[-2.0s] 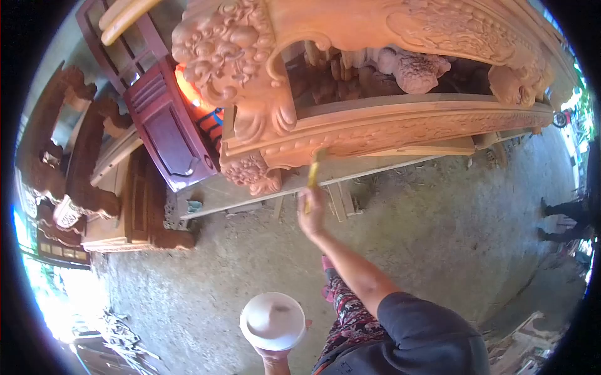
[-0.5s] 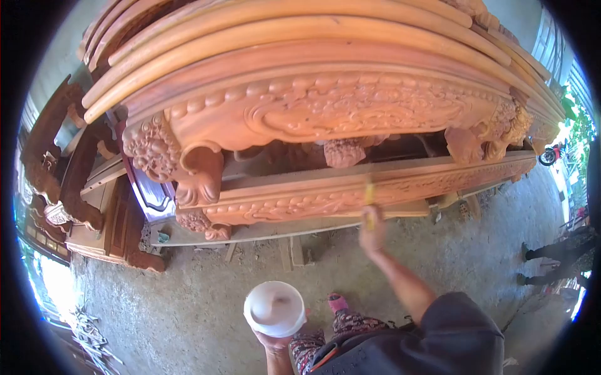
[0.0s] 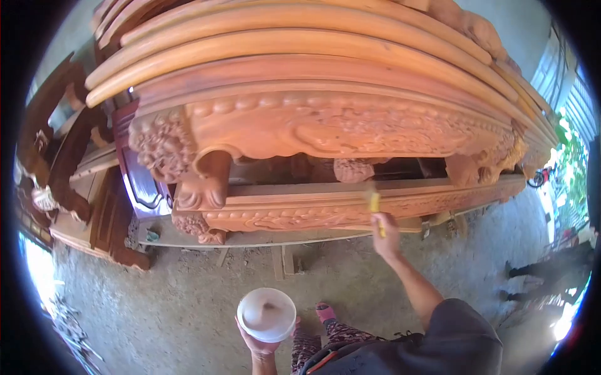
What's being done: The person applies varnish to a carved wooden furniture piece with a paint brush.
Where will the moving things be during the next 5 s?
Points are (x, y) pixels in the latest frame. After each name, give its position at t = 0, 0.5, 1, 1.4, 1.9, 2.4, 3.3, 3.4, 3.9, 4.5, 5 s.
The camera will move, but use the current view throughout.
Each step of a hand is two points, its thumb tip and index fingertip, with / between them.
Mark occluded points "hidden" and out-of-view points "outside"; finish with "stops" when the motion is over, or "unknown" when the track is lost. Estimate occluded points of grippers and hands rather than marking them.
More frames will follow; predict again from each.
yellow-handled paint brush: (375, 206) (243, 207) (340, 208) (416, 200) (392, 206) (474, 207) (461, 207) (447, 207) (462, 214) (361, 243) (468, 217)
white plastic varnish tub: (266, 315) (234, 322) (244, 315) (305, 311) (368, 297) (378, 287) (394, 270) (394, 272) (399, 271) (366, 303) (373, 295)
left hand: (236, 314)/(261, 298) (205, 323)/(222, 307) (214, 311)/(233, 298) (277, 316)/(297, 297) (340, 306)/(357, 285) unknown
right hand: (367, 219)/(367, 217) (251, 211)/(248, 212) (344, 217)/(344, 212) (424, 207)/(421, 206) (403, 212)/(402, 208) (470, 209)/(471, 207) (458, 212)/(457, 213) (440, 216)/(439, 216) (456, 222)/(455, 222) (369, 253)/(370, 252) (457, 218)/(457, 218)

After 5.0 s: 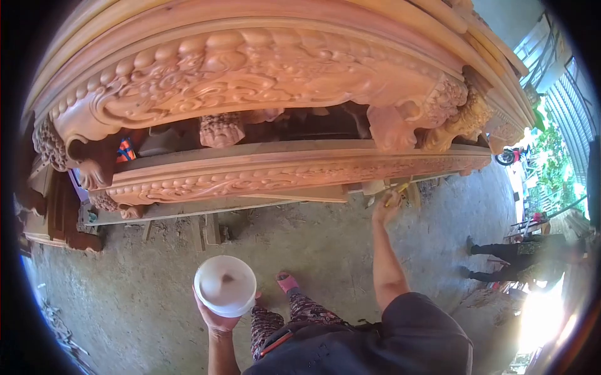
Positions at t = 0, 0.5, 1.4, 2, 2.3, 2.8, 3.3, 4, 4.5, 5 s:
yellow-handled paint brush: (397, 191) (279, 203) (180, 227) (370, 192) (311, 196) (344, 188) (226, 207) (219, 208) (157, 205) (119, 218)
white plastic varnish tub: (225, 286) (230, 288) (140, 308) (168, 298) (197, 288) (194, 288) (147, 283) (116, 289) (102, 300) (81, 301)
left hand: (192, 286)/(217, 266) (199, 292)/(233, 267) (126, 313)/(143, 291) (147, 297)/(173, 285) (170, 285)/(198, 274) (164, 285)/(192, 270) (123, 282)/(147, 269) (96, 286)/(117, 273) (89, 301)/(103, 288) (72, 305)/(81, 289)
right hand: (381, 191)/(382, 191) (280, 230)/(281, 227) (187, 251)/(191, 250) (363, 194)/(366, 197) (307, 200)/(308, 202) (335, 188)/(335, 190) (232, 212)/(229, 213) (206, 222)/(209, 221) (151, 220)/(153, 218) (120, 232)/(119, 231)

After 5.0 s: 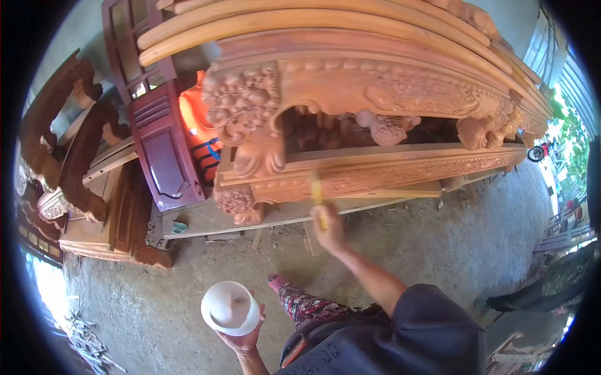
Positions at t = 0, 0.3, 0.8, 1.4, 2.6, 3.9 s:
yellow-handled paint brush: (317, 197) (304, 188) (227, 191) (168, 132) (186, 57) (208, 36)
white plastic varnish tub: (230, 307) (188, 292) (144, 282) (125, 224) (131, 213) (141, 179)
left hand: (213, 316)/(227, 292) (165, 296)/(187, 277) (136, 285)/(144, 269) (111, 225)/(128, 213) (118, 211)/(132, 205) (131, 177)/(143, 173)
right hand: (314, 212)/(316, 210) (290, 202)/(293, 203) (217, 210)/(219, 209) (163, 156)/(169, 160) (182, 59)/(189, 60) (206, 37)/(211, 37)

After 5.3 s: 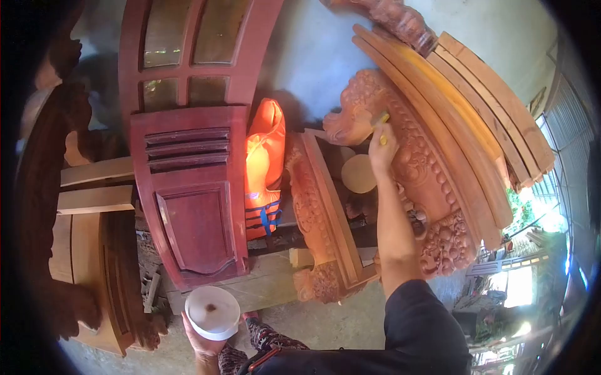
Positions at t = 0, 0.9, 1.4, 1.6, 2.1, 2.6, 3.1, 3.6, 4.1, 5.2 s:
yellow-handled paint brush: (383, 127) (396, 284) (385, 293) (448, 281) (362, 266) (327, 145) (362, 272) (341, 369) outside hidden
white plastic varnish tub: (212, 312) (246, 325) (200, 326) (195, 326) (216, 319) (237, 306) (231, 338) outside outside hidden
left hand: (179, 309)/(204, 296) (210, 310)/(249, 307) (167, 316)/(203, 312) (163, 318)/(198, 312) (185, 322)/(212, 300) (253, 317)/(224, 293) (200, 336)/(227, 320) outside outside unknown
right hand: (380, 129)/(379, 128) (385, 302)/(387, 294) (374, 289)/(373, 288) (411, 291)/(413, 291) (350, 270)/(355, 274) (322, 140)/(319, 143) (357, 272)/(357, 266) (344, 369)/(331, 366) outside unknown

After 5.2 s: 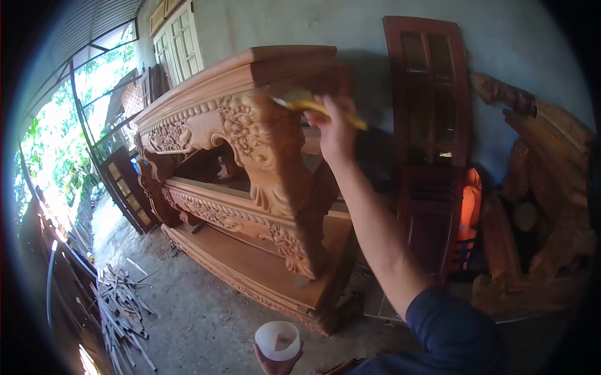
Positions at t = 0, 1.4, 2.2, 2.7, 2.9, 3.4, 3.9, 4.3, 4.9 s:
yellow-handled paint brush: (310, 106) (333, 179) (253, 214) (185, 141) (224, 203) (203, 143) (252, 176) (323, 175) (311, 113)
white plastic varnish tub: (278, 340) (246, 317) (207, 288) (193, 295) (196, 291) (214, 289) (203, 287) (214, 288) (232, 290)
left hand: (274, 347)/(274, 333) (261, 327)/(245, 310) (213, 300)/(210, 278) (183, 291)/(195, 291) (185, 284)/(198, 285) (201, 282)/(215, 284) (204, 297)/(204, 283) (229, 303)/(218, 280) (246, 307)/(239, 286)
right hand: (330, 102)/(330, 105) (341, 167)/(343, 169) (242, 237)/(248, 235) (185, 163)/(186, 156) (220, 213)/(221, 213) (205, 162)/(202, 157) (263, 172)/(257, 176) (351, 172)/(335, 178) (337, 116)/(334, 118)

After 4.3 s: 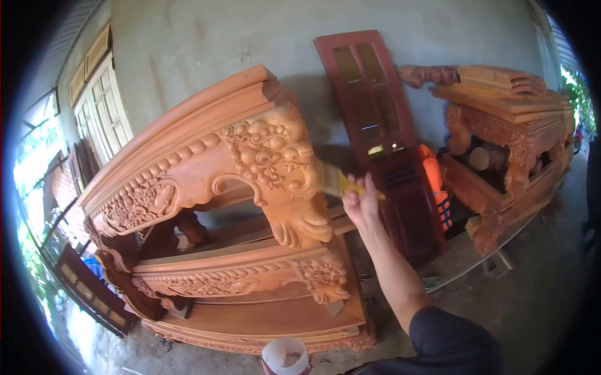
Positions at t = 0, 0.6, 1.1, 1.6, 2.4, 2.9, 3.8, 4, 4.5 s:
yellow-handled paint brush: (346, 185) (328, 127) (443, 149) (452, 143) (237, 157) (276, 283) (177, 197) (158, 177) (165, 192)
white plastic varnish tub: (285, 356) (306, 346) (317, 341) (323, 330) (258, 365) outside outside outside (172, 346)
left hand: (313, 360)/(283, 346) (330, 352)/(310, 337) (338, 345)/(323, 329) (334, 336)/(313, 318) (237, 365)/(259, 357) outside outside outside (185, 356)/(168, 340)
right hand: (370, 172)/(361, 182) (352, 123)/(348, 126) (444, 145)/(439, 148) (463, 129)/(457, 133) (248, 203)/(243, 186) (279, 295)/(285, 291) (178, 205)/(175, 201) (160, 191)/(159, 187) (166, 201)/(169, 200)

